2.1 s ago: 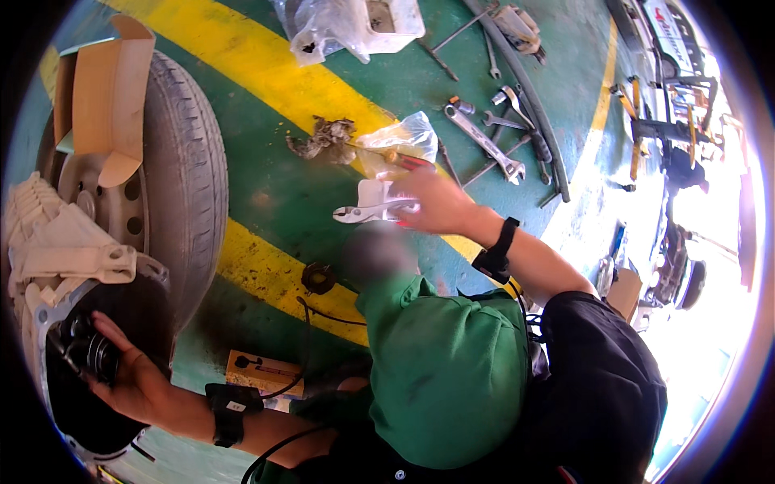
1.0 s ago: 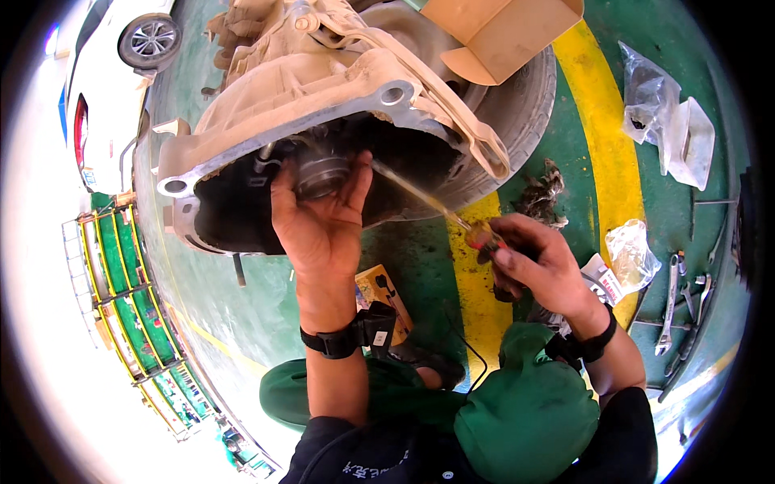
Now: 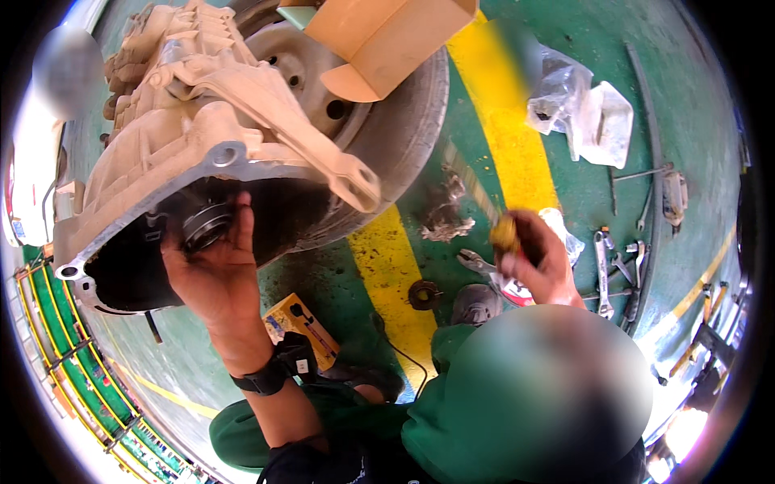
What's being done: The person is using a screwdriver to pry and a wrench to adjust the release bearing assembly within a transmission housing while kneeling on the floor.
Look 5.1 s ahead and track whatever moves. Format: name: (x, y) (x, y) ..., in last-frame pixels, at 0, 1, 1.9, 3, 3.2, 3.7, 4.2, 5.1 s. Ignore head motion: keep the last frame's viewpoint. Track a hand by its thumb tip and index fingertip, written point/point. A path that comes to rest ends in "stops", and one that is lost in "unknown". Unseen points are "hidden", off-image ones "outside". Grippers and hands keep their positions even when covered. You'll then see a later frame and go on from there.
red and yellow screwdriver: (499, 225) (520, 245) (510, 245) (495, 281) (491, 282) (531, 289) (515, 282) (527, 306)
dirty gray rag: (446, 211) hidden hidden (445, 211) (434, 215) (466, 218) (456, 217) (424, 219)
left hand: (166, 228)/(191, 192) (173, 227)/(194, 184) (397, 260)/(377, 228) (446, 217)/(427, 200) (433, 206)/(418, 188) (460, 208)/(459, 199) (436, 197)/(438, 180) (455, 229)/(435, 204)
right hand: (497, 261)/(496, 217) (523, 255)/(522, 235) (516, 258)/(518, 237) (510, 285)/(496, 294) (513, 290)/(497, 298) (558, 298)/(519, 291) (536, 297)/(508, 285) (549, 319)/(521, 305)

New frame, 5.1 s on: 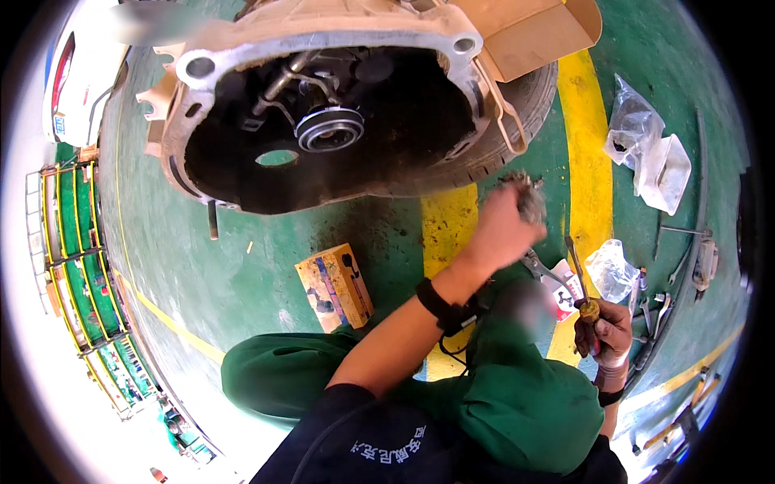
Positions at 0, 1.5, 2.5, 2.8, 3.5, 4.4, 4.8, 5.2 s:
red and yellow screwdriver: (587, 305) (446, 180) (434, 180) (438, 177) (441, 169) (437, 163) (453, 182) (473, 212)
dirty gray rag: (526, 197) hidden (531, 235) stops
left hand: (536, 221)/(523, 194) (291, 123)/(328, 109) (290, 122)/(326, 109) (287, 122)/(327, 110) (282, 125)/(329, 113) (285, 122)/(325, 107) (297, 120)/(337, 112) (336, 145)/(352, 115)
right hand: (601, 323)/(575, 308) (460, 209)/(459, 170) (447, 204)/(448, 170) (452, 199)/(455, 171) (453, 194)/(474, 146) (453, 183)/(466, 146) (468, 201)/(487, 183) (487, 239)/(497, 206)

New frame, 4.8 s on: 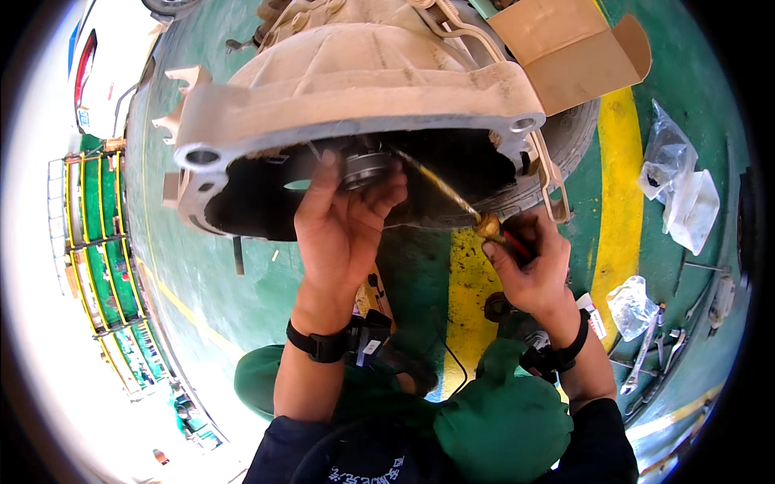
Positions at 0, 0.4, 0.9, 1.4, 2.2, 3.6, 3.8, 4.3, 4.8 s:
red and yellow screwdriver: (482, 223) (499, 259) (472, 268) (408, 223) (408, 230) (412, 213) stops
round metal release bearing: (366, 166) (358, 165) (380, 158) (393, 154) (372, 149) (371, 156) hidden hidden hidden
left hand: (323, 158)/(366, 147) (364, 185)/(381, 150) (381, 204)/(390, 168) (395, 224)/(422, 205) (399, 237)/(420, 237) (403, 223)/(416, 230) (406, 224)/(414, 232) (401, 218)/(411, 226) (407, 221)/(407, 212)
right hand: (495, 243)/(517, 226) (510, 289)/(525, 255) (477, 314)/(498, 256) (411, 238)/(439, 213) (341, 168)/(361, 162) (334, 171)/(356, 159) (333, 173)/(355, 157) (341, 177)/(360, 164) (336, 183)/(357, 169)

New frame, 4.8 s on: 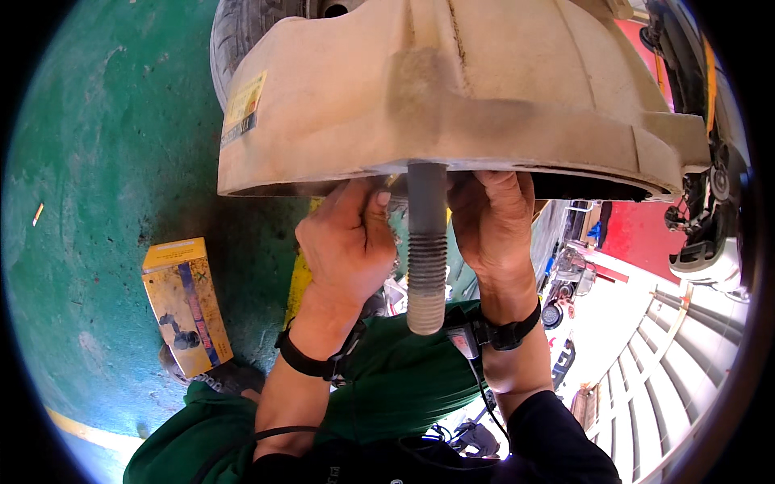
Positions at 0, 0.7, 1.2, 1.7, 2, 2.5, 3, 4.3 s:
red and yellow screwdriver: (390, 184) (393, 222) (395, 250) (369, 231) (361, 220) (363, 214) (360, 209) (358, 206)
round metal release bearing: hidden (480, 152) (469, 139) (467, 144) hidden hidden hidden hidden
left hand: (376, 194)/(379, 184) (388, 228)/(392, 209) (408, 254)/(398, 207) (371, 243)/(370, 212) (361, 237)/(356, 211) (362, 231)/(348, 206) (356, 220)/(352, 209) (351, 213)/(345, 206)
right hand: (489, 153)/(473, 141) (485, 140)/(463, 132) (489, 145)/(449, 138) (495, 140)/(464, 127) (505, 146)/(467, 129) (513, 146)/(463, 136) (506, 142)/(462, 127) (504, 140)/(465, 129)

